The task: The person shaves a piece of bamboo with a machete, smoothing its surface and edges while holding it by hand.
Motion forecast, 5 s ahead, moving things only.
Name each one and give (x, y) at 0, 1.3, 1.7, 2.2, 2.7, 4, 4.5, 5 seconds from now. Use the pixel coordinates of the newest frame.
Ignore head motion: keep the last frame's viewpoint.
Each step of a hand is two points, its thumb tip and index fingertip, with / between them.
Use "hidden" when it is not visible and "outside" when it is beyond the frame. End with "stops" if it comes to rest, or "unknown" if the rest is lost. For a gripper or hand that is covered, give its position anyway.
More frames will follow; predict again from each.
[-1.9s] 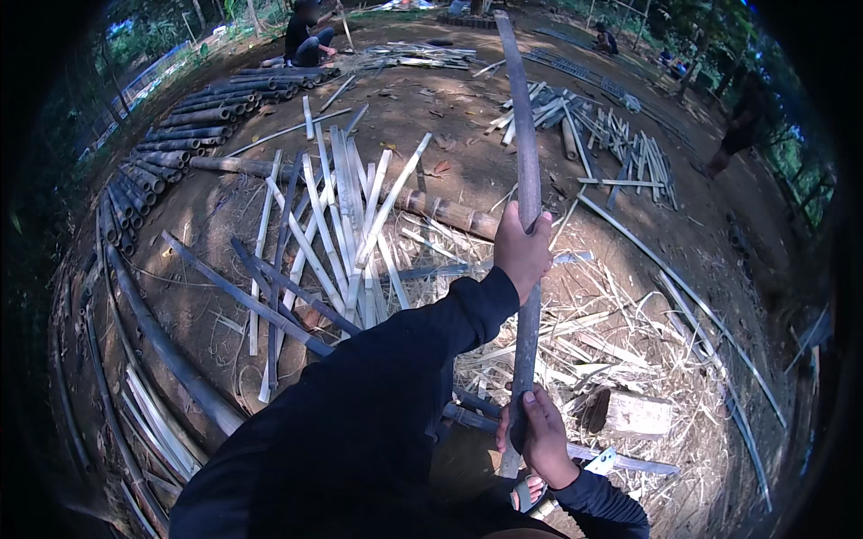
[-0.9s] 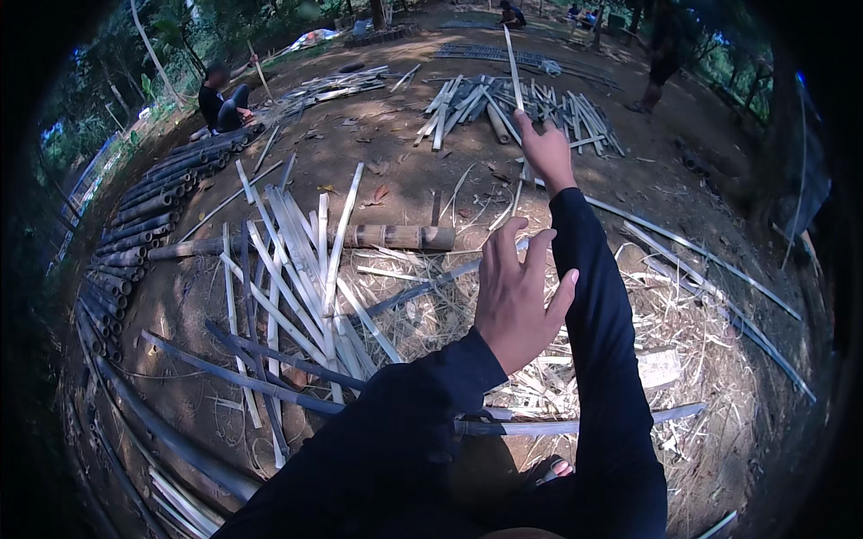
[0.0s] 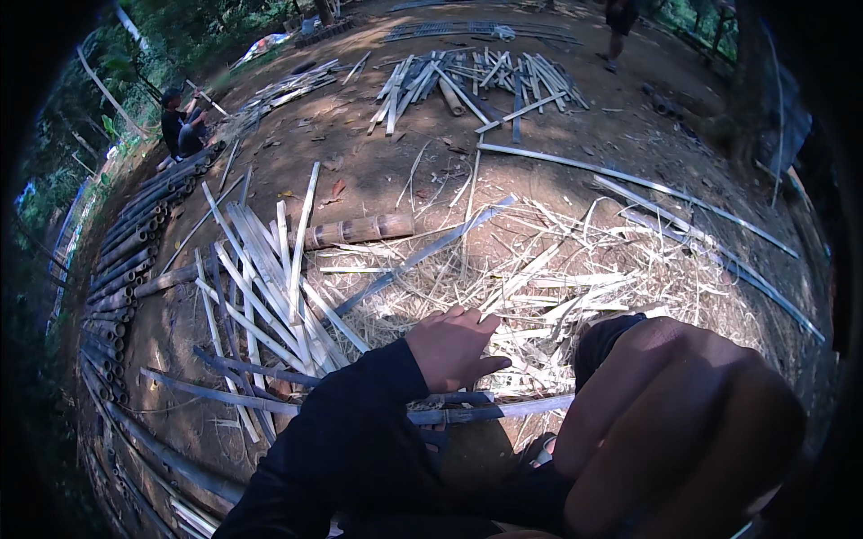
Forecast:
bamboo slat with dark skin and pale inner face: (297, 379) (297, 379) (297, 379) (297, 379) (326, 383) (340, 396) (350, 386) (339, 349)
left hand: (507, 364)/(492, 328) (513, 438)/(512, 392) (471, 480)/(476, 423) (370, 413)/(388, 402) (341, 371)/(333, 370) (338, 394)/(320, 382) (340, 384)/(328, 389) (306, 336)/(288, 351)
right hand: (665, 503)/(614, 415) (759, 413)/(736, 399) unknown

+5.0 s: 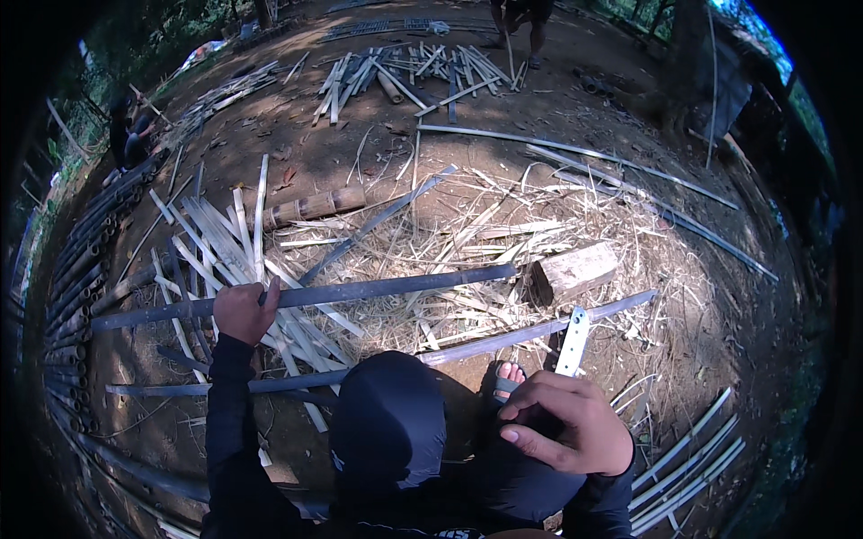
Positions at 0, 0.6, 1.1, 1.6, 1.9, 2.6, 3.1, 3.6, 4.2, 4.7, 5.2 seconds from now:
bamboo slat with dark skin and pale inner face: (307, 295) (328, 208) (460, 195) (402, 203) (372, 199) (336, 174) (360, 117) (430, 94) (345, 61) (462, 106) (442, 135)
machete with holes in the blade: (570, 350) (570, 350) (570, 350) (570, 350) (570, 350) (570, 350) (564, 354) (574, 365) (629, 337) (642, 195) (553, 239)
left hand: (277, 284)/(258, 305) (311, 150)/(275, 142) (391, 192)/(365, 192) (291, 141)/(312, 169) (246, 125)/(301, 138) (188, 65)/(217, 92) (240, 33)/(285, 61) outside/(358, 32) (307, 15)/(372, 44) (368, 13)/(421, 43) (332, 19)/(347, 51)
right hand: (506, 432)/(515, 409) (493, 252)/(493, 234) (500, 252)/(493, 275) (518, 282)/(513, 301) (511, 288)/(505, 304) (542, 265)/(543, 264) (564, 377)/(579, 375) (552, 394)/(576, 391) (629, 364)/(636, 358) (636, 259)/(642, 239) (574, 295)/(578, 261)

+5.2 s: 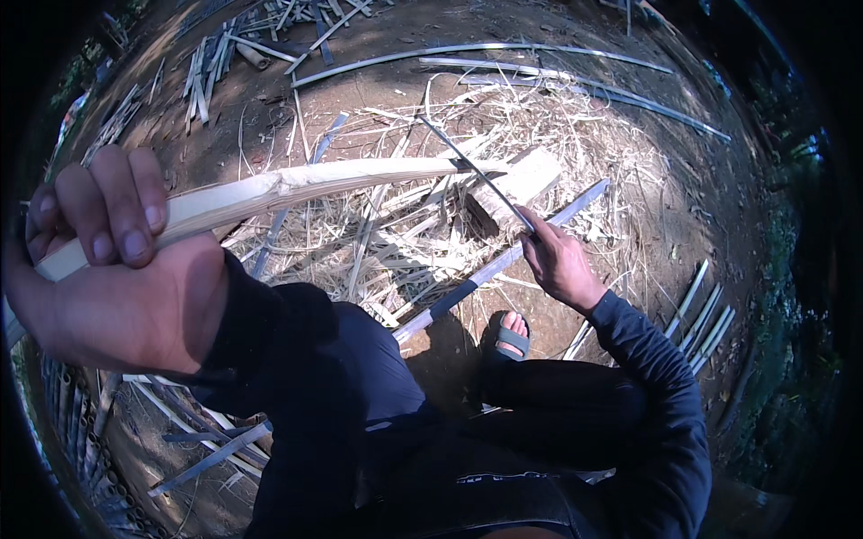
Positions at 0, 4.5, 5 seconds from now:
machete with holes in the blade: (485, 179) (530, 204) (528, 210)
right hand: (527, 244)/(523, 205) (543, 237)/(546, 232) (531, 231)/(534, 233)

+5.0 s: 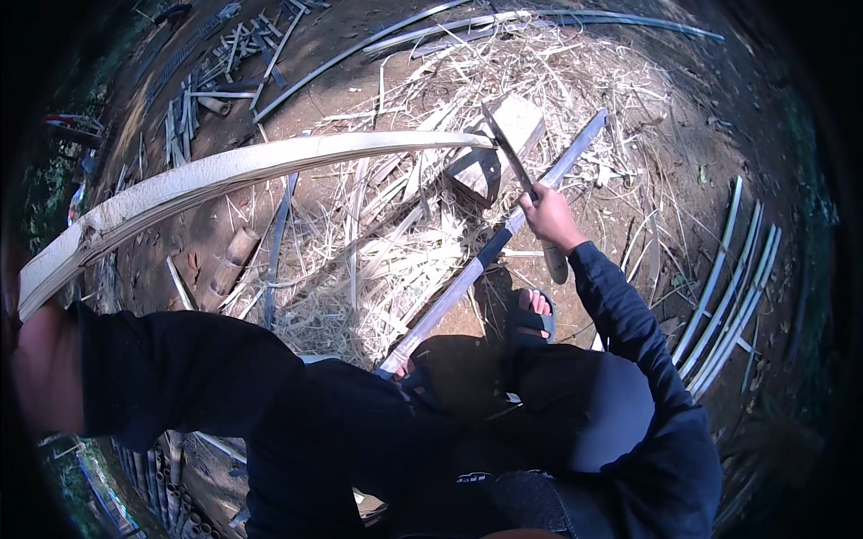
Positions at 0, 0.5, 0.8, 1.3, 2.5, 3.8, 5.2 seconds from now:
bamboo slat with dark skin and pale inner face: hidden (187, 180) (86, 236) (125, 187) (275, 288) (190, 359) (276, 337)
machete with holes in the blade: (519, 172) (541, 205) (549, 219) (548, 204) (474, 181) (498, 159) (481, 157)
right hand: (525, 197)/(531, 197) (541, 243)/(547, 242) (552, 255)/(563, 241) (555, 261)/(562, 227) (532, 230)/(520, 198) (532, 195)/(536, 185) (525, 208)/(516, 185)

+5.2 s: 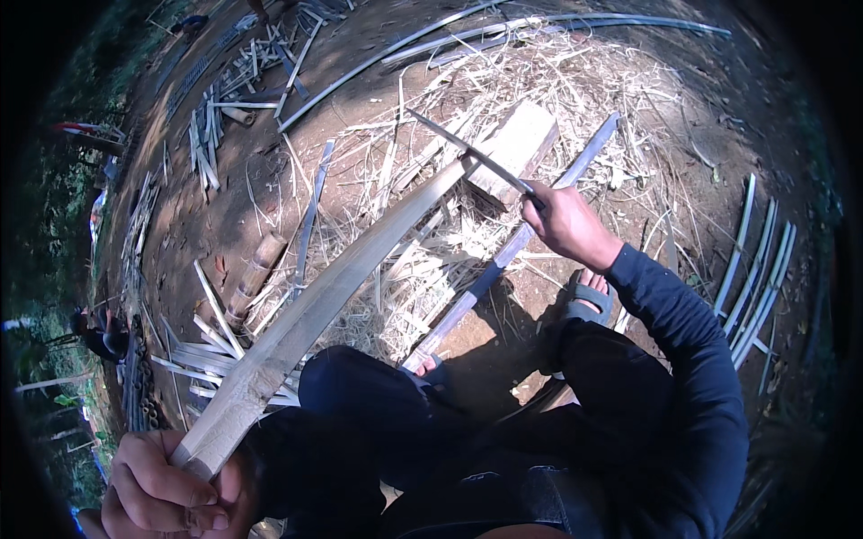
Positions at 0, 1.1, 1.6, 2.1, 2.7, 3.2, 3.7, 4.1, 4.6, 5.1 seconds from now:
bamboo slat with dark skin and pale inner face: (303, 321) (302, 309) (312, 346) (313, 324) (302, 328) (291, 318) (290, 314) (270, 317) (270, 313) (271, 342)
machete with holes in the blade: (488, 164) (415, 202) (458, 186) (496, 183) (466, 185) (491, 162) (525, 165) (539, 173) (425, 199) (355, 270)
right hand: (531, 210)/(522, 189) (511, 237)/(478, 199) (526, 245)/(507, 206) (537, 244)/(524, 205) (527, 234)/(515, 203) (535, 196)/(538, 193) (541, 191)/(549, 194) (550, 196)/(554, 202) (488, 244)/(468, 215) (456, 304)/(417, 250)

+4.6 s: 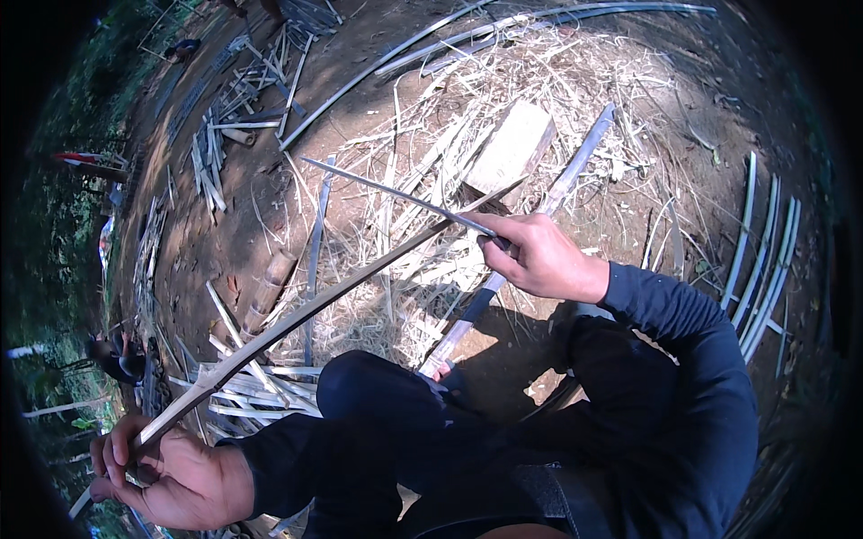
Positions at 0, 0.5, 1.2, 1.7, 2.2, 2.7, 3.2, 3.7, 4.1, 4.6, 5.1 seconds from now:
bamboo slat with dark skin and pale inner face: (280, 329) (282, 356) (314, 372) (315, 366) (295, 359) (276, 333) (277, 322) (264, 336) (255, 342) (260, 329) (250, 335)
machete with holes in the blade: (425, 206) (359, 282) (419, 244) (511, 188) (496, 187) (536, 179) (530, 192) (508, 209) (493, 201) (527, 207) (509, 210)
left hand: (98, 490)/(113, 482) (105, 521)/(110, 520) unknown
right hand: (490, 246)/(468, 219) (460, 308)/(418, 258) (510, 280)/(479, 240) (551, 237)/(539, 211) (547, 216)/(539, 196) (560, 207)/(566, 206) (544, 196)/(544, 210) (523, 211)/(528, 232) (512, 211)/(525, 235) (530, 220)/(534, 235) (521, 223)/(532, 241)

